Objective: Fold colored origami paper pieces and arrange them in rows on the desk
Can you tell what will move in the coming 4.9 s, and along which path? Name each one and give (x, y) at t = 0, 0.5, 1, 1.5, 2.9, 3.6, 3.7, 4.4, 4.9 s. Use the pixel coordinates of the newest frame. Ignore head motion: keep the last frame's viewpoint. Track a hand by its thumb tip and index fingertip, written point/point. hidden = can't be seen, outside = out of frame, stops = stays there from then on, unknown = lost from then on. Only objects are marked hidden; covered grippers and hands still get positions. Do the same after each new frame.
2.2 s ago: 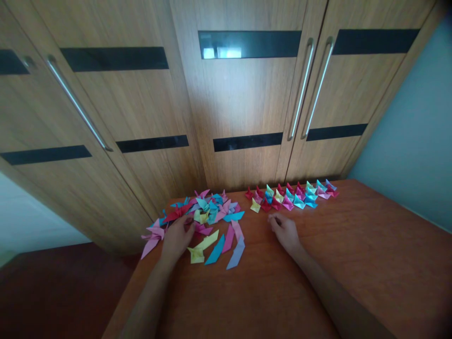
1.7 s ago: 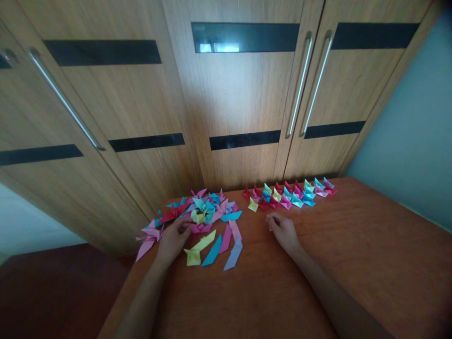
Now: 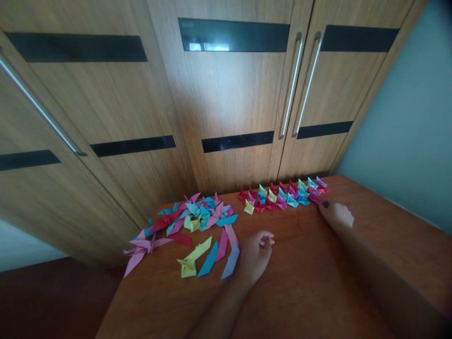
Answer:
yellow origami boat: (191, 223) (191, 223) (191, 223) (191, 223) (226, 216) (278, 211) (298, 198) (326, 197) (323, 196)
left hand: (270, 243)/(274, 238) (271, 243)/(276, 239) (221, 225)/(225, 212) (178, 226)/(175, 216) (215, 222)/(218, 219) (256, 239)/(260, 230) (262, 243)/(267, 236) (267, 249)/(275, 248) (267, 249)/(275, 247)
right hand: (318, 204)/(323, 204) (317, 201)/(325, 201) (270, 214)/(268, 216) (266, 222)/(263, 225) (264, 223)/(261, 225) (287, 212)/(285, 212) (307, 201)/(306, 201) (327, 201)/(332, 202) (326, 197)/(329, 195)

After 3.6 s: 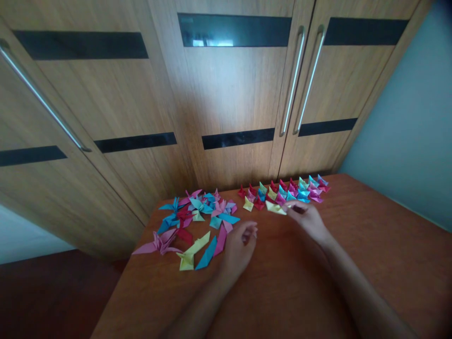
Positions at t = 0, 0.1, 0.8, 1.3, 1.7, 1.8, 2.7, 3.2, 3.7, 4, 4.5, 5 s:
yellow origami boat: (275, 207) (296, 195) (326, 195) stops
light blue origami boat: (215, 222) (215, 222) (215, 222) (215, 222) (210, 221) (208, 221) (195, 219) (237, 241) (240, 231) (241, 236) (329, 182) (333, 193)
left hand: (253, 235)/(258, 226) (259, 238)/(265, 232) (264, 245)/(272, 244) (264, 244)/(272, 243) (226, 222)/(230, 211) (219, 223)/(219, 209) (199, 224)/(199, 212) (237, 247)/(248, 234) (233, 233)/(233, 225) (237, 236)/(238, 234) (248, 253)/(255, 247) (248, 253)/(255, 249)
right hand: (285, 209)/(283, 209) (306, 198)/(305, 198) (327, 199)/(332, 200) (326, 195)/(329, 193) (267, 211)/(263, 209) (255, 219)/(251, 217) (252, 227)/(248, 225) (249, 228)/(246, 236) (249, 228)/(247, 232) (249, 235)/(247, 237) (336, 190)/(339, 190) (337, 199)/(342, 199)

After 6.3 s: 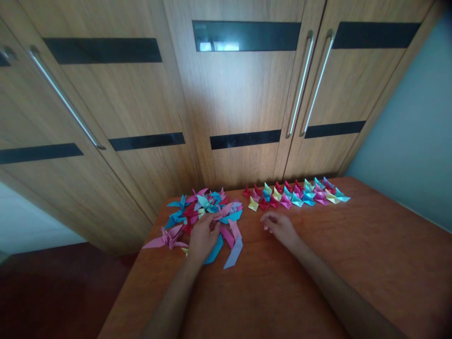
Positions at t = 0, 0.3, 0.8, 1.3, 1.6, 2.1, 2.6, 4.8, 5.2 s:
lavender origami boat: hidden hidden hidden (226, 202) (251, 217) (255, 232) (348, 194) (345, 204) (347, 205)
left hand: (217, 223)/(221, 216) (222, 218)/(227, 211) (237, 207)/(240, 207) (229, 200)/(230, 200) (239, 215)/(238, 216) (248, 232)/(248, 229) (269, 255)/(274, 251) (270, 260)/(277, 257) (253, 229)/(257, 222)
right hand: (266, 218)/(262, 219) (262, 229)/(258, 232) (262, 228)/(258, 231) (261, 227)/(258, 230) (262, 225)/(258, 227) (262, 232)/(261, 233) (353, 204)/(355, 206) (355, 204)/(357, 202) (278, 213)/(275, 213)

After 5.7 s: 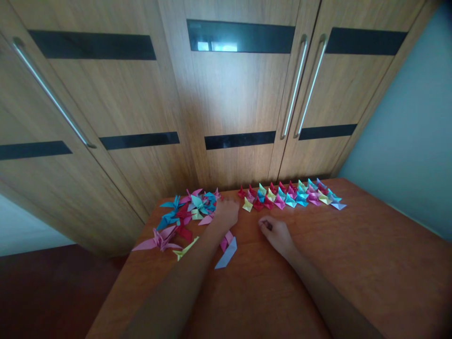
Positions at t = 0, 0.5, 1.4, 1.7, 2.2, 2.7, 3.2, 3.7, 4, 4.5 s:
magenta origami boat: (232, 204) (235, 198) (243, 232) (246, 232) (272, 213) (334, 210) (326, 205) stops
left hand: (237, 212)/(237, 208) (240, 197)/(242, 195) (237, 228)/(242, 226) (240, 235)/(243, 231) (246, 240)/(249, 235) (255, 253)/(262, 250) (254, 252)/(262, 251) (249, 248)/(257, 246) (232, 235)/(238, 231) (200, 214)/(205, 208)
right hand: (263, 224)/(260, 227) (262, 223)/(260, 227) (255, 237)/(249, 236) (256, 235)/(252, 235) (280, 218)/(279, 218) (338, 214)/(341, 215) (329, 210)/(333, 210) unknown

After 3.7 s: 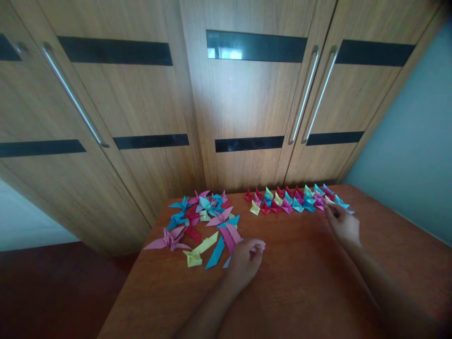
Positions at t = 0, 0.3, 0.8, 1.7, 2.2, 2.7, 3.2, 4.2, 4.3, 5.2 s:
light green origami boat: (204, 217) (204, 217) (204, 211) (203, 198) (262, 230) (278, 221) (325, 212) (321, 210) stops
left hand: (259, 250)/(267, 248) (242, 237)/(247, 233) (210, 215)/(214, 209) (207, 203)/(207, 196) (261, 232)/(257, 231) (257, 236)/(258, 233) (261, 242)/(265, 239) (262, 242)/(265, 240) (262, 243)/(265, 240) (229, 201)/(231, 196)

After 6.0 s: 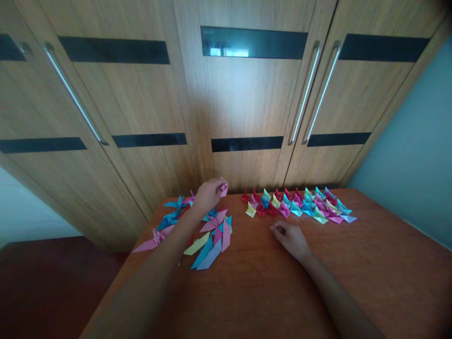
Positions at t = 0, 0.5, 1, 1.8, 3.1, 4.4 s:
light pink origami boat: (223, 189) (241, 220) (251, 237) (261, 234) (308, 216) (307, 219)
left hand: (219, 190)/(228, 186) (235, 218)/(239, 215) (244, 233)/(246, 233) (249, 244)/(253, 241) (252, 253)/(260, 252) (210, 197)/(214, 198)
right hand: (273, 227)/(276, 234) (271, 230)/(272, 235) (257, 241)/(253, 242) (273, 234)/(271, 235) (312, 223)/(315, 224) (277, 228)/(274, 225)

